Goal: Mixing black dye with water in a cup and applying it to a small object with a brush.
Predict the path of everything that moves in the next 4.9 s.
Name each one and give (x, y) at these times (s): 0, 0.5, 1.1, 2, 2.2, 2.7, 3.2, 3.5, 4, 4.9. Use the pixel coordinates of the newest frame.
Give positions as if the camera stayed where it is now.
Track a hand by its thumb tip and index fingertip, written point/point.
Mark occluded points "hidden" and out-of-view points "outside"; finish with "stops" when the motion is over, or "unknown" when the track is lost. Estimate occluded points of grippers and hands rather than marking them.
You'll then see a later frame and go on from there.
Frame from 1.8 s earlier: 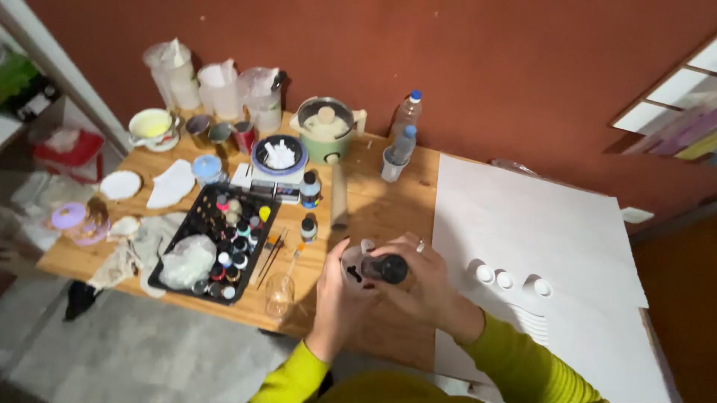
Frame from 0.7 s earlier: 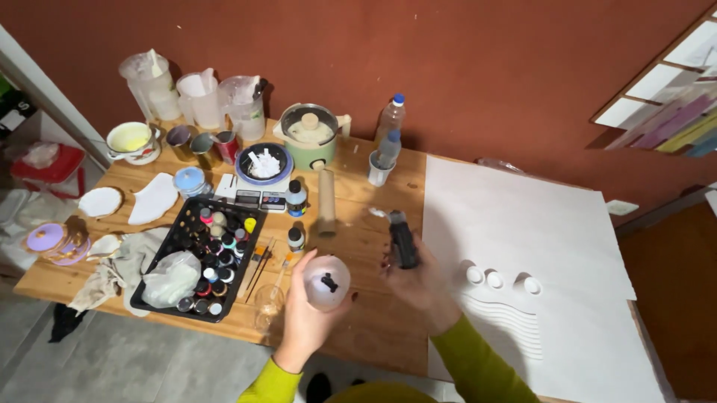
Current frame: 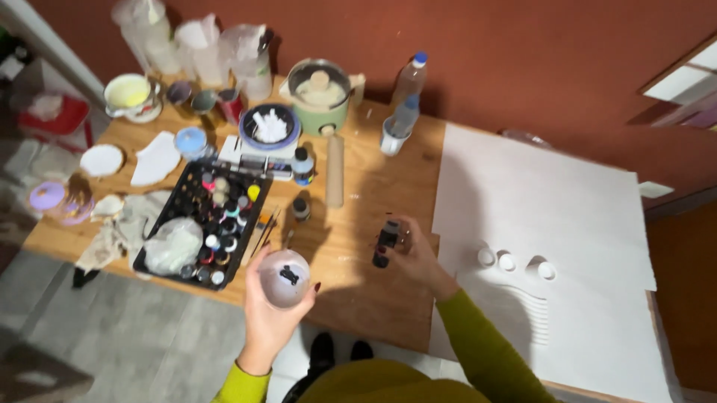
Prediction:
small translucent plastic cup: (285, 278) (278, 325) (292, 316) (318, 295) (323, 287) (353, 280) stops
black dye bottle with flip top: (385, 244) (350, 245) (373, 262) (381, 285) (393, 269) (429, 260) (380, 268) stops
left hand: (313, 288)/(267, 247) (300, 330)/(248, 292) (315, 321)/(263, 279) (336, 307)/(296, 258) (342, 295)/(306, 251) (373, 296)/(341, 242) (376, 292)/(351, 248) stops
right hand: (383, 253)/(389, 221) (348, 252)/(348, 228) (378, 241)/(360, 251) (381, 282)/(372, 280) (397, 260)/(384, 258) (420, 276)/(423, 247) (366, 284)/(371, 254) (364, 283)/(368, 257) (358, 284)/(362, 265) (360, 282)/(367, 258)

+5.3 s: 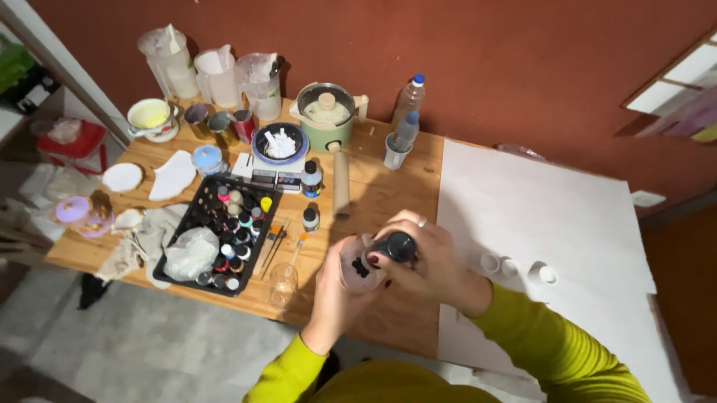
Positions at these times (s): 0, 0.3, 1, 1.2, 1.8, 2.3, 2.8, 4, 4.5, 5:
small translucent plastic cup: (361, 266) (337, 266) (324, 266) (320, 269) (329, 292) (308, 330) (291, 337) (371, 288) (369, 279) (369, 279)
black dye bottle with flip top: (392, 247) (358, 244) (385, 218) (390, 228) (390, 237) (396, 268) (382, 269) (319, 251) stops
clear plastic water bottle: (404, 135) (404, 135) (404, 135) (404, 135) (404, 135) (404, 135) (404, 135) (404, 135) (412, 117) (488, 74)
light blue bottle cap: (412, 118) (412, 118) (412, 118) (412, 118) (412, 118) (412, 118) (412, 118) (412, 118) (420, 93) outside
left hand: (385, 279)/(355, 237) (366, 278)/(328, 236) (349, 280)/(308, 238) (349, 281)/(309, 240) (351, 303)/(318, 261) (331, 334)/(291, 296) (316, 338)/(274, 302) (384, 290)/(368, 253) unknown
right hand: (373, 259)/(382, 238) (340, 260)/(347, 242) (391, 232)/(384, 208) (378, 239)/(377, 234) (386, 238)/(390, 219) (387, 260)/(400, 228) (367, 264)/(371, 251) (408, 189)/(426, 167) (402, 122)/(415, 110) (503, 67)/(470, 50)

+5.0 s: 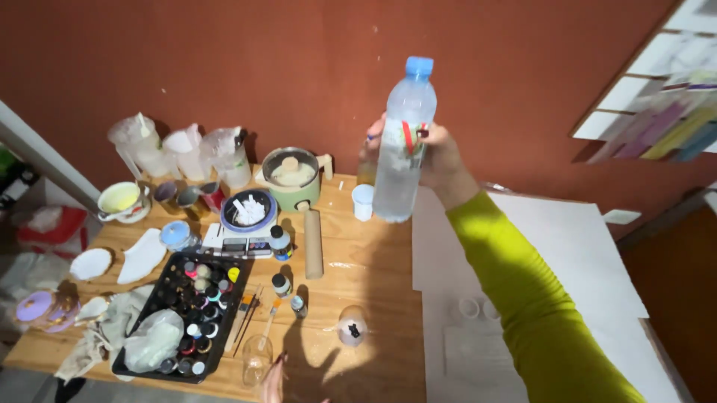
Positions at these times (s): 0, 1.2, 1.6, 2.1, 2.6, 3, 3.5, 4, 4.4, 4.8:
clear plastic water bottle: (403, 146) outside outside outside (382, 339) (369, 322) (374, 318) stops
light blue bottle cap: (419, 67) outside outside outside outside outside outside outside stops
left hand: (322, 399)/(276, 365) outside/(385, 382) outside outside/(312, 400) outside outside outside outside stops
right hand: (418, 136)/(385, 121) outside/(383, 375) outside/(381, 372) outside/(390, 377) (377, 359)/(367, 323) (365, 334)/(354, 314) (366, 332)/(354, 314) (372, 331)/(356, 315) (375, 333)/(356, 314) (377, 334)/(355, 313)

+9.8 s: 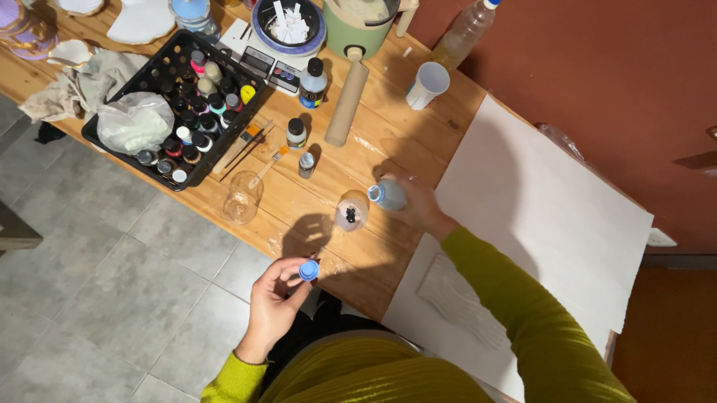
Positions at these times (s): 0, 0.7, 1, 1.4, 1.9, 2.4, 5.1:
clear plastic water bottle: (393, 196) (411, 226) (419, 226) (428, 235) (435, 115) (421, 111) hidden
light blue bottle cap: (308, 270) (373, 212) (378, 211) (403, 223) (450, 96) (454, 107) hidden
left hand: (310, 283)/(307, 262) (384, 230)/(382, 212) (398, 226)/(386, 219) (417, 246)/(417, 222) (296, 291)/(295, 286) (196, 220)/(195, 214) unknown
right hand: (384, 210)/(384, 181) (390, 235)/(400, 202) (400, 231)/(416, 201) (406, 245)/(418, 207) (418, 111)/(441, 96) (406, 111)/(440, 99) unknown

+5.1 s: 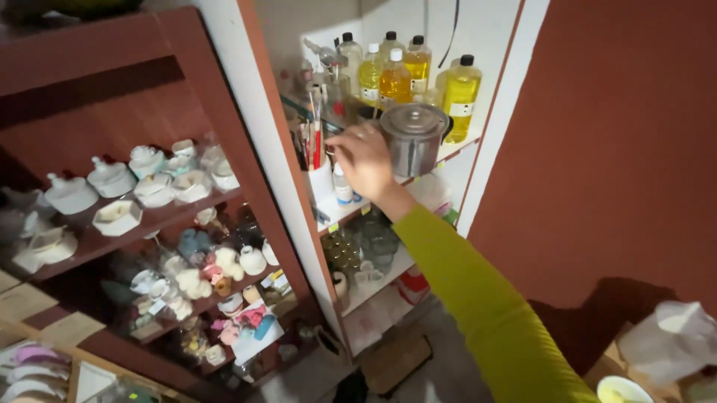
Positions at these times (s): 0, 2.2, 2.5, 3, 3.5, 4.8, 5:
red-handled paintbrush: (317, 140) outside outside outside outside hidden hidden
right hand: (339, 150)/(334, 144) outside outside outside outside unknown

